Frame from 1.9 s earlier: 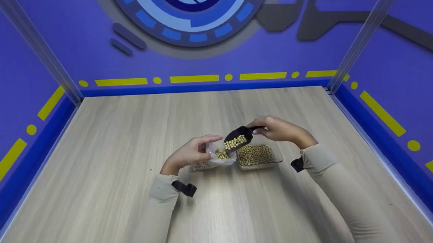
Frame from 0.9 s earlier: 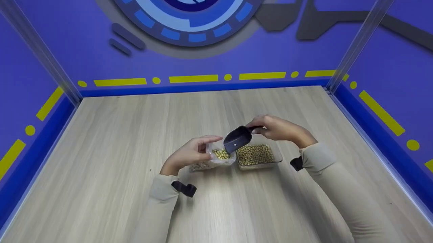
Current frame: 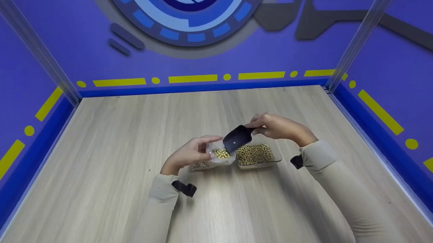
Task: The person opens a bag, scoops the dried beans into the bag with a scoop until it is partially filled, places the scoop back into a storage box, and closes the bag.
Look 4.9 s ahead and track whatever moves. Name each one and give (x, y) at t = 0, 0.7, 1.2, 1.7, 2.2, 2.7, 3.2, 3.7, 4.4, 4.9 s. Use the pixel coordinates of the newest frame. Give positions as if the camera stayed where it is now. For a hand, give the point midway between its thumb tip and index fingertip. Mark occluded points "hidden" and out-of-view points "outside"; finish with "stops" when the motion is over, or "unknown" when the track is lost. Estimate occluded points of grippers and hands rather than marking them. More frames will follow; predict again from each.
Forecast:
black plastic scoop: (239, 136) (238, 137) (242, 135) (257, 131) (269, 136) (271, 140) (269, 142) (268, 143) (264, 143) (258, 145)
right hand: (251, 133) (249, 133) (253, 131) (268, 129) (278, 134) (280, 139) (278, 139) (276, 142) (272, 139) (268, 141)

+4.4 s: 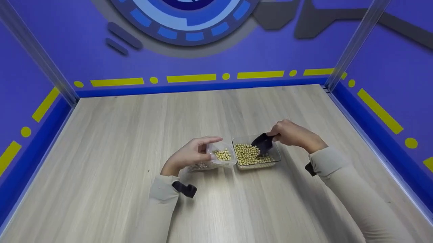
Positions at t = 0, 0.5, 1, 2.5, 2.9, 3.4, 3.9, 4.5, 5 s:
black plastic scoop: (263, 142) (257, 145) (252, 147) (252, 148) stops
right hand: (272, 139) (268, 141) (263, 145) (262, 147) (263, 147) (263, 149) (262, 151) (263, 149) (265, 148)

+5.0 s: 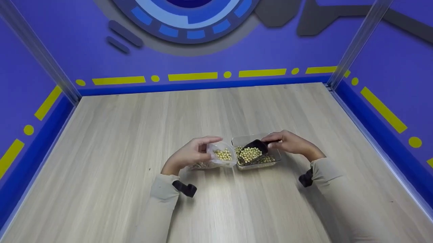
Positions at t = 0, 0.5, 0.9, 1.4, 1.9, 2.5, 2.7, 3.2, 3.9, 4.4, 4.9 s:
clear plastic bag of beans: (214, 157) (214, 157) (215, 157) (215, 157) (214, 158) (214, 158) (213, 158) (211, 157) (207, 155) (205, 154) (204, 152)
black plastic scoop: (255, 149) (256, 147) (255, 143) (250, 141) (243, 145) (239, 144) (237, 143) (236, 141) (235, 134) (235, 130) (235, 128)
left hand: (220, 151) (219, 151) (219, 151) (219, 151) (220, 150) (222, 150) (222, 150) (219, 148) (216, 143) (215, 140) (213, 136)
right hand: (266, 147) (267, 145) (267, 141) (262, 139) (256, 142) (251, 141) (251, 140) (250, 137) (248, 131) (248, 127) (247, 124)

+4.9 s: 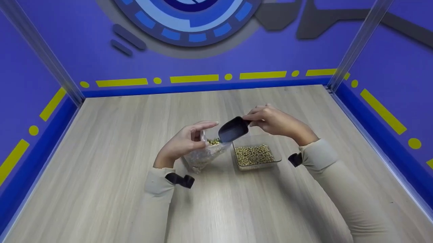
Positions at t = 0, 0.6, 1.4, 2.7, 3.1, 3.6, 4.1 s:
clear plastic bag of beans: (206, 153) (208, 152) (212, 150) (213, 151) stops
black plastic scoop: (235, 128) (239, 128) (258, 130) (268, 146) (266, 147) (266, 148) (262, 149)
left hand: (214, 137) (216, 137) (216, 140) (217, 143) stops
right hand: (248, 125) (251, 124) (271, 126) (276, 140) (275, 143) (276, 143) (273, 146)

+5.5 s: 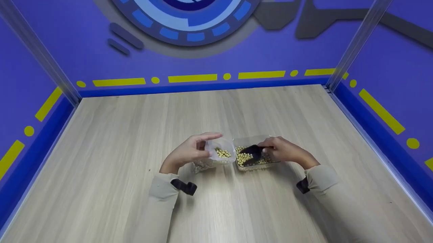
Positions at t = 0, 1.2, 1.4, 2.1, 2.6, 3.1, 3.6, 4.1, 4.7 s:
black plastic scoop: (252, 153) (252, 152) (252, 151) (254, 150) (255, 149) (255, 147) (254, 141) (246, 141) (241, 143)
right hand: (263, 150) (263, 150) (263, 149) (265, 148) (266, 147) (266, 146) (266, 140) (259, 139) (254, 140)

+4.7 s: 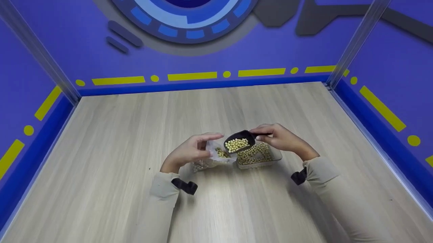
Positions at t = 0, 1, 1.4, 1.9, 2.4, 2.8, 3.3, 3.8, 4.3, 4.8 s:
black plastic scoop: (242, 141) (240, 140) (240, 139) (240, 139) (241, 139) (245, 137) (254, 139) (255, 146) (252, 149) (251, 150)
right hand: (254, 138) (253, 136) (253, 135) (253, 135) (254, 135) (258, 135) (266, 137) (266, 144) (264, 145) (254, 143)

